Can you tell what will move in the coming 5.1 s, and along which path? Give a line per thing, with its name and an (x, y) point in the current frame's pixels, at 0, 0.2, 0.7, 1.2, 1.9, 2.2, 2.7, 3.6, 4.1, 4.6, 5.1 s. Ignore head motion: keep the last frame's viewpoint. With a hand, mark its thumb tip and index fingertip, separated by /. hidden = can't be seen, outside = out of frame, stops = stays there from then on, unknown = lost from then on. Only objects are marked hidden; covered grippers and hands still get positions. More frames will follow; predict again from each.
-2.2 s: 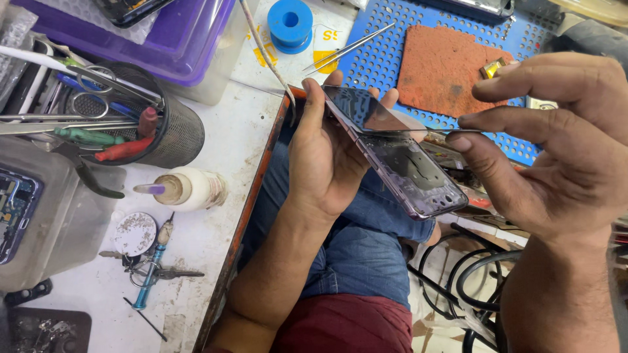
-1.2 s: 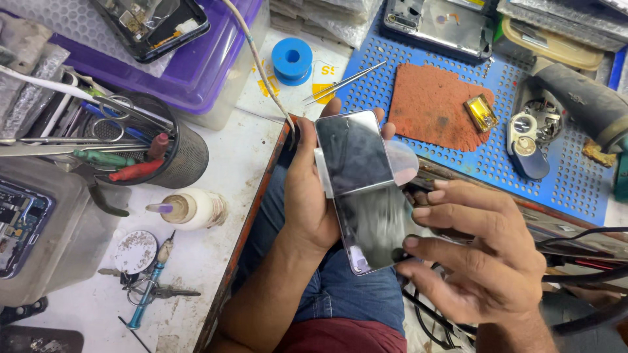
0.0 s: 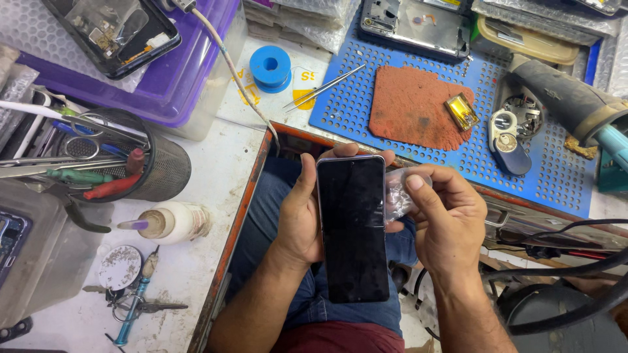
thin translucent plastic pry sheet: (400, 192) (404, 187) (408, 186) (407, 188) (406, 187) (409, 187) stops
left hand: (301, 154)/(355, 148) (298, 157)/(353, 148) (301, 156)/(356, 149) (301, 158)/(358, 155) (297, 156)/(351, 151) (300, 160)/(356, 156) (301, 161)/(356, 156) (298, 160)/(353, 153) (300, 160)/(355, 155) (300, 164)/(356, 158) (301, 166)/(357, 161)
right hand: (417, 180)/(416, 171) (396, 199)/(400, 177) (406, 189)/(412, 179) (393, 197)/(400, 184) (388, 192)/(392, 182) (394, 192)/(398, 184) (397, 191)/(403, 183) (396, 198)/(397, 182) (401, 188)/(405, 180) (406, 186)/(409, 179) (406, 186)/(408, 178)

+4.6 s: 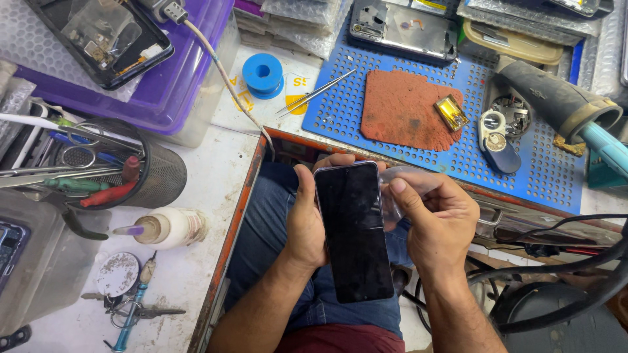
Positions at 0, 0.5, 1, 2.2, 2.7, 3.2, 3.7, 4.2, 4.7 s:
purple foldable phone with black screen: (354, 230) (354, 229) (351, 231) (352, 230) (351, 226) (354, 213) (360, 193) (369, 192) (409, 224)
thin translucent plastic pry sheet: (404, 188) (403, 189) (402, 193) (403, 186) (401, 193) (405, 190) (394, 153) (396, 137) (366, 175)
left hand: (293, 167)/(348, 159) (294, 169)/(349, 162) (291, 168)/(347, 160) (294, 166)/(349, 159) (291, 159)/(344, 153) (294, 153)/(340, 140) (275, 149)/(318, 129) (265, 172)/(297, 136) (340, 182)/(424, 210)
right hand: (397, 186)/(401, 179) (398, 186)/(400, 178) (391, 192)/(397, 182) (391, 184)/(395, 174) (401, 188)/(404, 183) (408, 194)/(413, 164) (463, 240)/(418, 202) (427, 237)/(423, 203) (490, 203)/(460, 171)

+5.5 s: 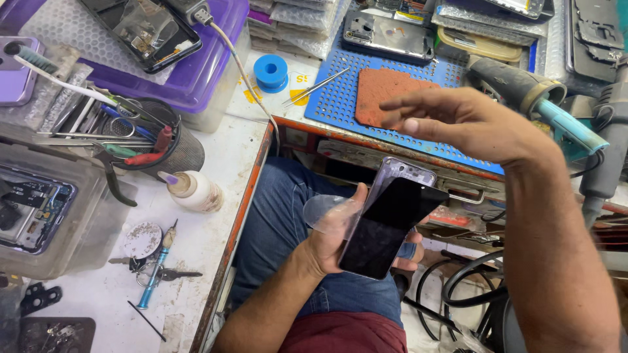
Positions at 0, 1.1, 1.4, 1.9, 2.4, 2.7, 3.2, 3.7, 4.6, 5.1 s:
purple foldable phone with black screen: (385, 220) (384, 216) (379, 206) (372, 199) (375, 196) (374, 197) (370, 193) (367, 189) (376, 196) (378, 195)
thin translucent plastic pry sheet: (332, 214) (402, 162) (412, 160) (425, 172) (420, 153) (441, 124) (450, 140) (413, 173) (412, 193) (418, 185)
left hand: (359, 183)/(416, 204) (355, 179)/(408, 188) (345, 170)/(399, 176) (339, 163)/(392, 167) (341, 162)/(396, 167) (339, 160)/(396, 165) (334, 159)/(390, 162) (332, 157)/(385, 156) (346, 167)/(387, 184) (350, 166)/(393, 180)
right hand: (404, 130)/(383, 108) (396, 156)/(387, 150) (423, 159)/(417, 152) (437, 169)/(425, 155) (434, 155)/(437, 144) (461, 147)/(475, 139) (464, 166)/(483, 142) (425, 188)/(436, 174) (426, 199)/(424, 189) (431, 186)/(428, 171)

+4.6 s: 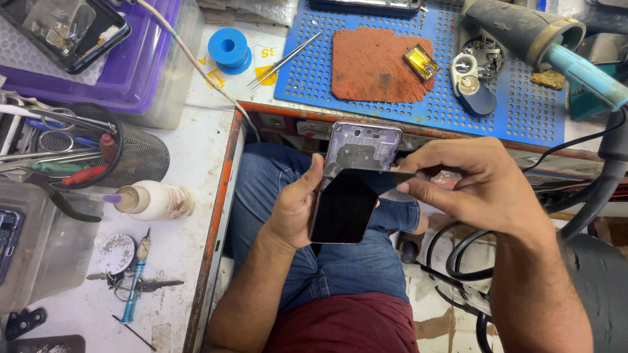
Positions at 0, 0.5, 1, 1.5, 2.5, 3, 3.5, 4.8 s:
purple foldable phone with black screen: (353, 186) (355, 186) (349, 186) (356, 164) (337, 192) (385, 238) (385, 237) (354, 190)
thin translucent plastic pry sheet: (392, 181) (398, 173) (396, 136) (289, 148) (432, 193) (485, 236) (442, 228) (406, 186)
left hand: (317, 156)/(365, 171) (320, 156)/(372, 166) (320, 165)/(374, 171) (331, 181)/(361, 172) (283, 175)/(363, 153) (325, 239)/(388, 212) (328, 237)/(386, 215) (317, 156)/(371, 162)
right hand: (409, 188)/(406, 176) (414, 173)/(409, 156) (433, 140)/(439, 122) (343, 209)/(314, 176) (472, 199)/(485, 198) (513, 231)/(530, 214) (465, 220)/(471, 213) (418, 183)/(423, 165)

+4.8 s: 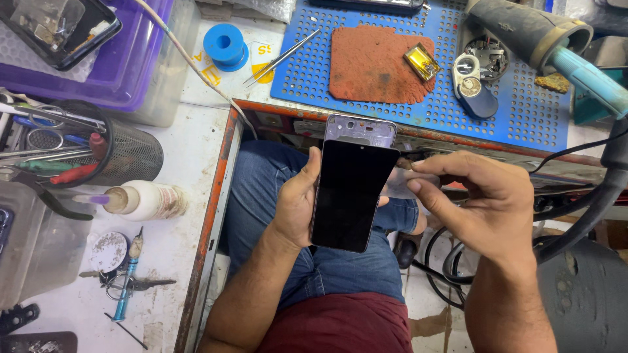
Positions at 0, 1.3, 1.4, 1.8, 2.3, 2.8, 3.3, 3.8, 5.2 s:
purple foldable phone with black screen: (351, 186) (352, 183) (352, 183) (351, 178) (345, 176) (342, 175) (343, 175) (343, 175) (347, 179)
thin translucent plastic pry sheet: (404, 183) (401, 173) (401, 170) (405, 167) (404, 163) (413, 169) (419, 173) (423, 183) (407, 168)
left hand: (314, 151)/(369, 158) (314, 143)/(374, 143) (313, 142)/(371, 142) (308, 144)/(368, 141) (302, 145)/(353, 139) (299, 147)/(353, 141) (298, 152)/(348, 145) (297, 154)/(346, 150) (303, 157)/(348, 156)
right hand: (416, 181)/(422, 163) (415, 171)/(419, 153) (417, 170)/(423, 152) (420, 180)/(432, 146) (400, 191)/(422, 159) (391, 196)/(401, 189) (396, 198)/(411, 193) (396, 201)/(412, 195) (395, 200)/(397, 183)

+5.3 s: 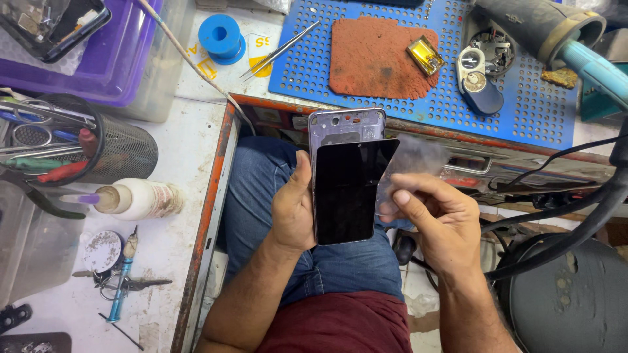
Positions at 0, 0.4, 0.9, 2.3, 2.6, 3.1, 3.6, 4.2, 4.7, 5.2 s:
purple foldable phone with black screen: (346, 178) (351, 181) (349, 180) (352, 183) (351, 184) (337, 144) outside outside outside outside
thin translucent plastic pry sheet: (410, 176) (392, 190) (392, 196) (390, 192) (388, 198) (384, 158) hidden hidden hidden hidden
left hand: (302, 157)/(346, 155) (307, 154)/(352, 155) (304, 148)/(354, 143) (315, 153)/(363, 153) (311, 148)/(359, 148) (287, 97)/(351, 92) outside (362, 37)/outside (358, 51)/outside (346, 20)/outside
right hand: (400, 197)/(398, 179) (400, 191)/(405, 171) (398, 192)/(397, 172) (398, 185)/(408, 167) (391, 195)/(397, 180) (415, 195)/(413, 179) (349, 248)/(352, 238) stops

